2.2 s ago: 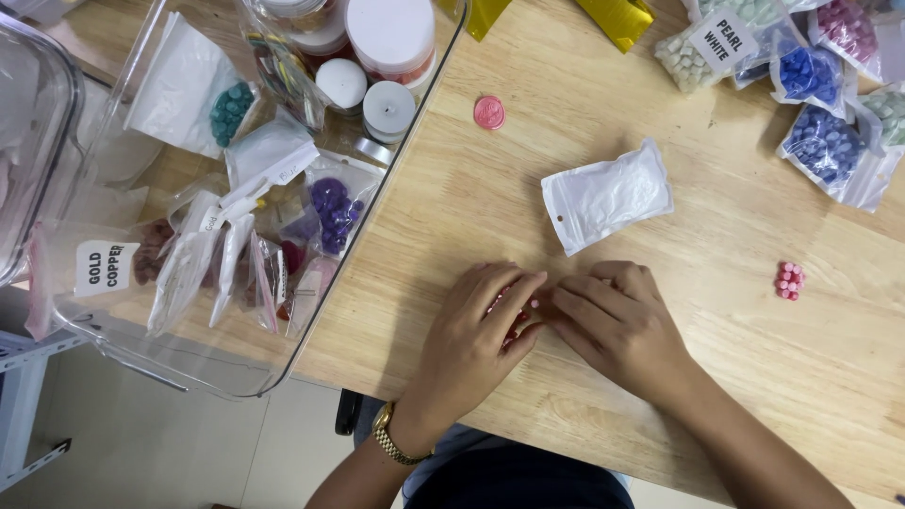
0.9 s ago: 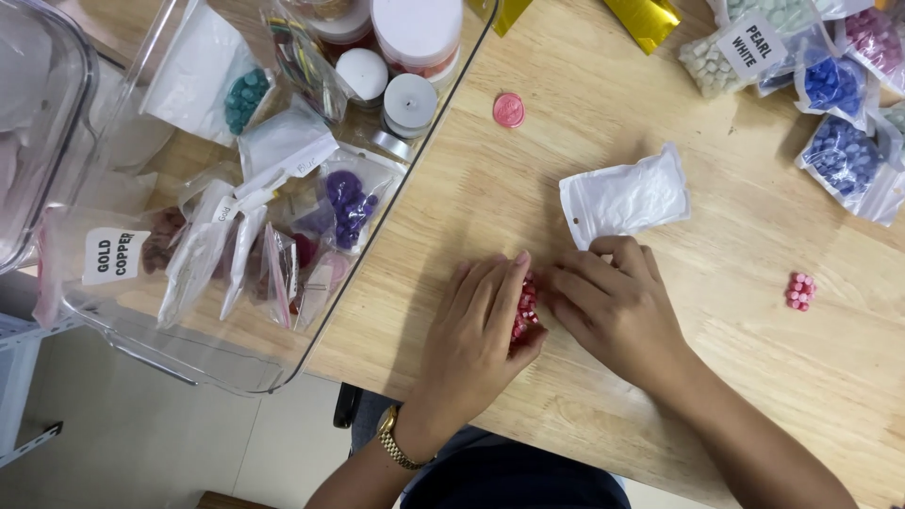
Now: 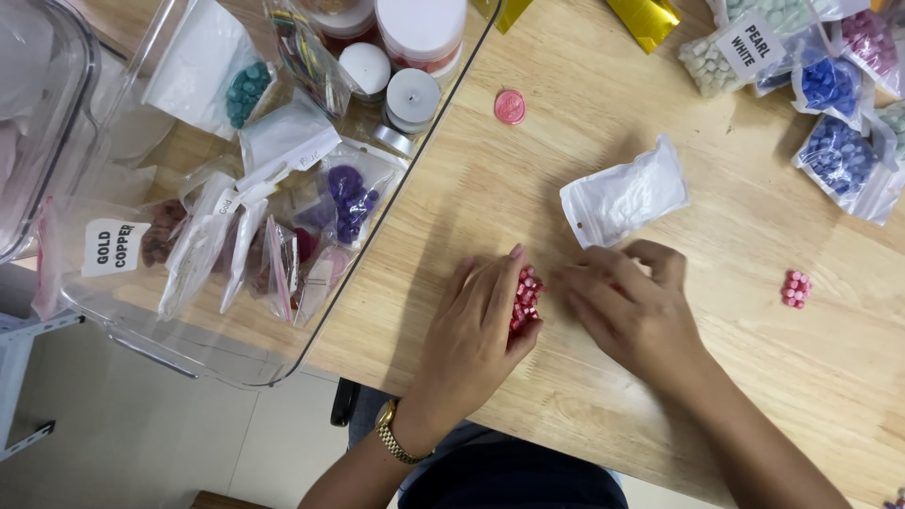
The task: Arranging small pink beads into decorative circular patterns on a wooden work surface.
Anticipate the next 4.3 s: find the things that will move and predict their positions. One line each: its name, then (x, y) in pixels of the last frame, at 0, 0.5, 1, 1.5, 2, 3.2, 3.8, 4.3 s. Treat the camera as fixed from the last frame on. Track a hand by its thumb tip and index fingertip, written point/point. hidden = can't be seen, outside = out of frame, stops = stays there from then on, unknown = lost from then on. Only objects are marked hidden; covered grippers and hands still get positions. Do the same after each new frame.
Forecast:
white plastic pouch: (625, 194) (625, 194) (625, 194) (634, 185) (638, 176) stops
left hand: (541, 318)/(521, 253) (536, 307)/(528, 247) (531, 309)/(530, 250) (532, 307)/(533, 250) stops
right hand: (567, 287)/(558, 273) (550, 286)/(549, 278) (540, 283)/(543, 281) (590, 284)/(589, 278) (619, 282)/(630, 283) (546, 295)/(541, 271) (589, 288)/(585, 271) (545, 290)/(536, 269)

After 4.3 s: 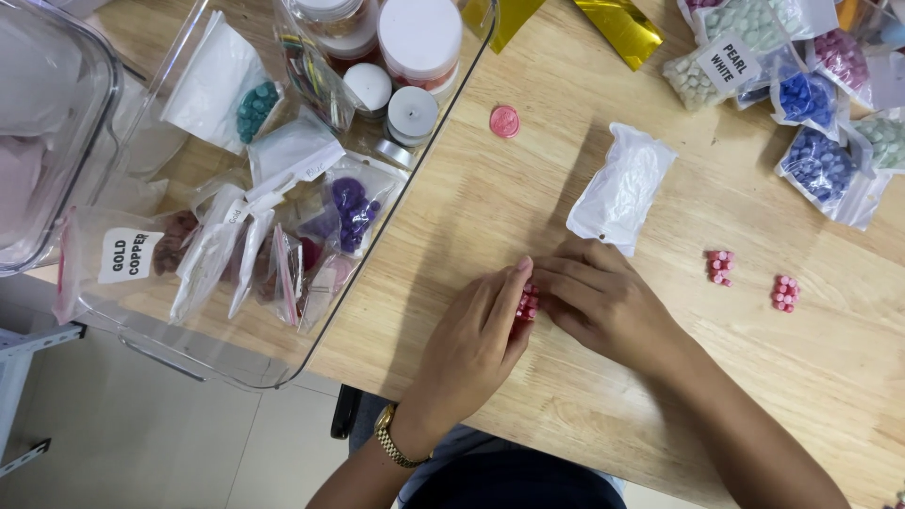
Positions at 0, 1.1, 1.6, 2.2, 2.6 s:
large pile of pink beads: (525, 304) (520, 309) (519, 311) (500, 312) (524, 306)
right hand: (537, 297)/(528, 277) (537, 294)/(521, 280) (550, 296)/(546, 277) (526, 319)/(520, 308) (565, 302)/(562, 281)

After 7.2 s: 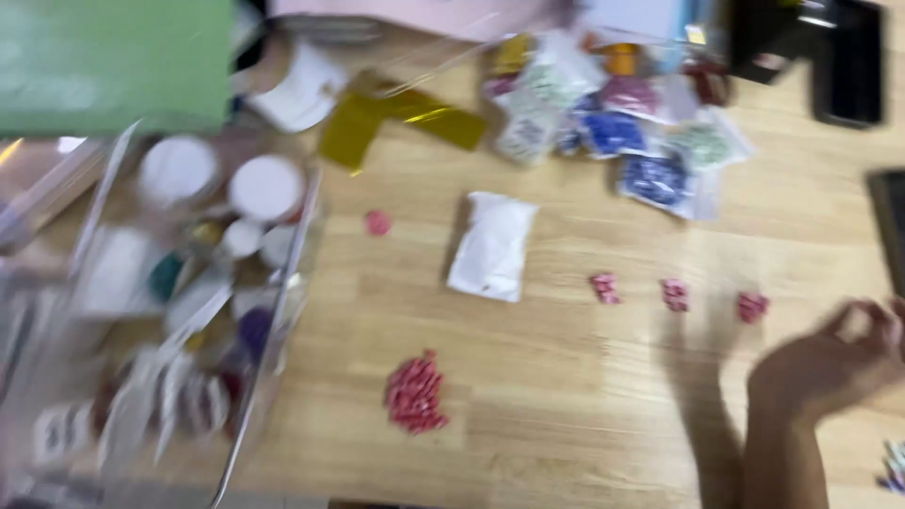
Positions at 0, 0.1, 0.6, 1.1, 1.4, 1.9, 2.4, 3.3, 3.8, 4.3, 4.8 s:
white plastic pouch: (492, 246) (492, 246) (492, 246) (492, 246) (492, 246) (492, 246) (492, 246) (462, 245) (449, 257) (472, 241) (492, 232)
large pile of pink beads: (416, 393) (416, 393) (416, 393) (416, 370) (421, 371) (424, 376) (409, 385) (405, 395) stops
left hand: outside/(439, 472) (446, 490)/(435, 455) outside/(348, 438) (432, 394)/(390, 331) (427, 383)/(402, 331) (424, 378)/(402, 333) (381, 377)/(379, 344) (372, 387)/(383, 344) (371, 388)/(382, 339) (369, 388)/(372, 340) (364, 387)/(365, 337)
right hand: (874, 316)/(882, 315) (827, 331)/(860, 319) (430, 398)/(408, 342) (439, 368)/(412, 329) (433, 365)/(412, 345) (466, 348)/(449, 323) (436, 366)/(426, 366) (456, 347)/(444, 328) (428, 357)/(408, 346) (453, 351)/(439, 331) (405, 363)/(389, 359)

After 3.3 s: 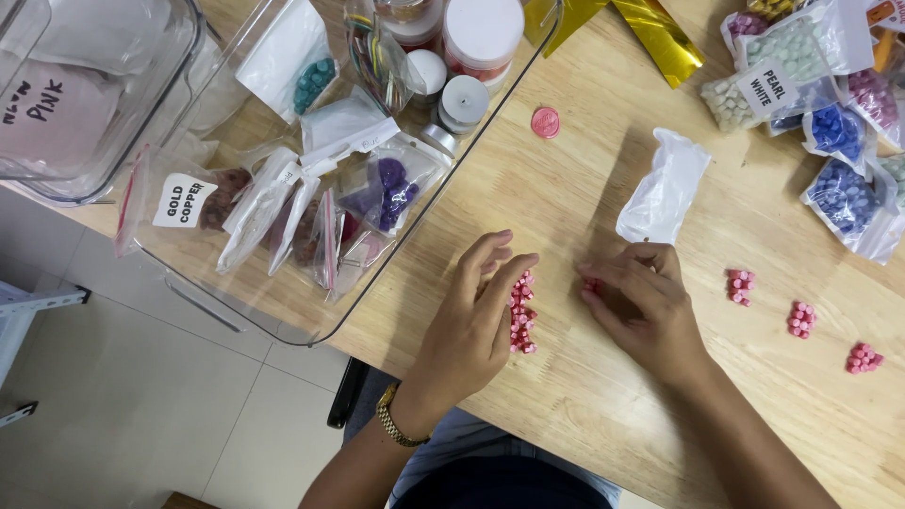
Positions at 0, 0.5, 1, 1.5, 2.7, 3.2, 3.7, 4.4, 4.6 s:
left hand: (496, 297)/(535, 259) (499, 298)/(542, 254) (495, 297)/(532, 250) (490, 294)/(525, 245) (490, 297)/(525, 243) (491, 297)/(525, 244) (494, 298)/(527, 244) (501, 296)/(527, 252) (510, 294)/(524, 254)
right hand: (580, 292)/(581, 268) (542, 291)/(533, 271) (574, 294)/(573, 269) (531, 287)/(520, 276) (527, 323)/(520, 309) (528, 311)/(517, 302) (534, 308)/(525, 298) (599, 290)/(605, 281) (662, 311)/(671, 315)

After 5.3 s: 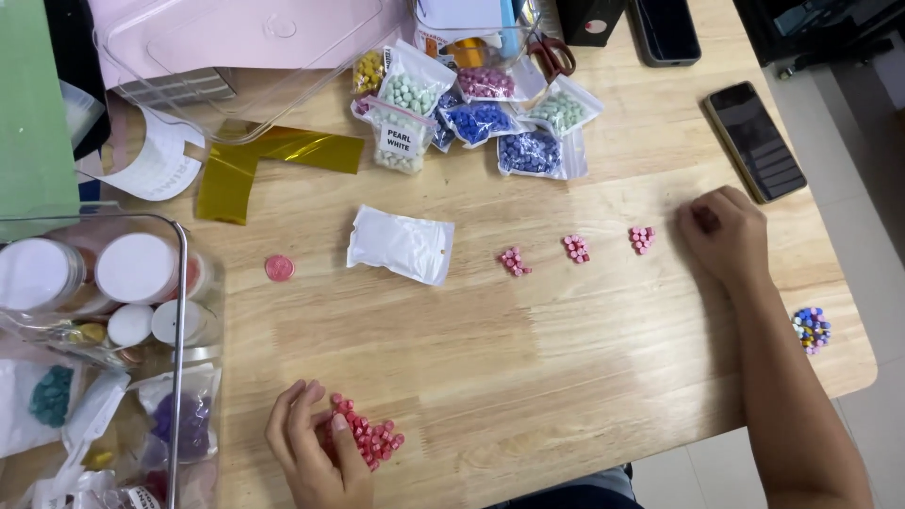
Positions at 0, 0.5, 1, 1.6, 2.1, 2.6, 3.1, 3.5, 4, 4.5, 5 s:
small cluster of pink beads: hidden hidden hidden (400, 403) hidden hidden hidden (418, 362) hidden hidden hidden
left hand: (331, 417)/(315, 386) (334, 428)/(323, 389) (341, 478)/(331, 367) (372, 477)/(350, 366) (372, 482)/(349, 371) (377, 474)/(348, 369) (376, 475)/(349, 370) (358, 494)/(337, 373) (347, 505)/(324, 374) (350, 508)/(328, 377) outside/(330, 377)
right hand: (686, 204)/(692, 215) (736, 176)/(700, 194) (430, 432)/(417, 396) (402, 414)/(398, 395) (403, 403)/(399, 394) (407, 411)/(402, 392) (390, 413)/(392, 404) (414, 376)/(403, 360) (362, 400)/(356, 390) (412, 377)/(404, 368) (355, 419)/(344, 419)

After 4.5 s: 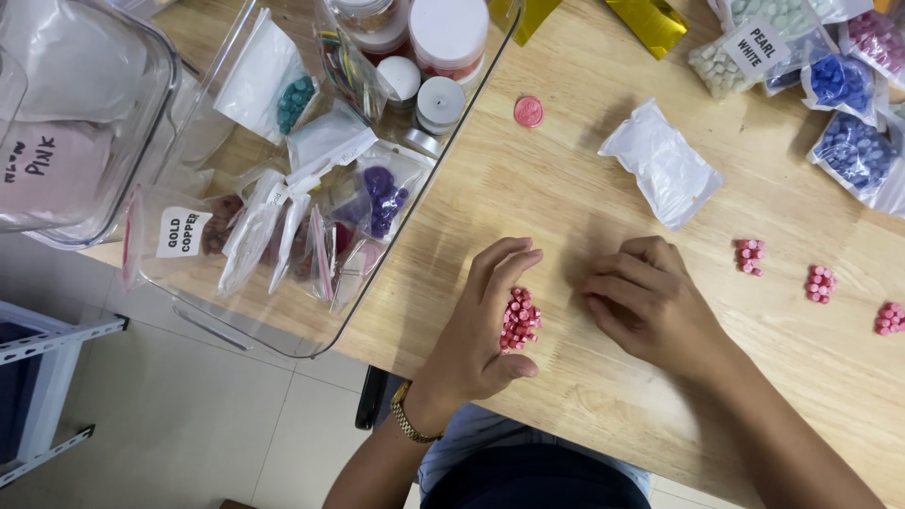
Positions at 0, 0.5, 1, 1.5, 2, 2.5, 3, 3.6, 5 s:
left hand: (536, 387)/(541, 254) (531, 396)/(540, 255) (538, 393)/(544, 257) (545, 393)/(545, 259) (531, 405)/(540, 259) (529, 404)/(538, 257) (535, 371)/(535, 254) (524, 357)/(512, 249) (527, 357)/(512, 249)
right hand: (584, 303)/(581, 289) (528, 305)/(518, 299) (569, 293)/(561, 285) (578, 304)/(576, 296) (525, 310)/(517, 299) (555, 301)/(556, 293) (579, 294)/(581, 286) (812, 345)/(824, 350) outside

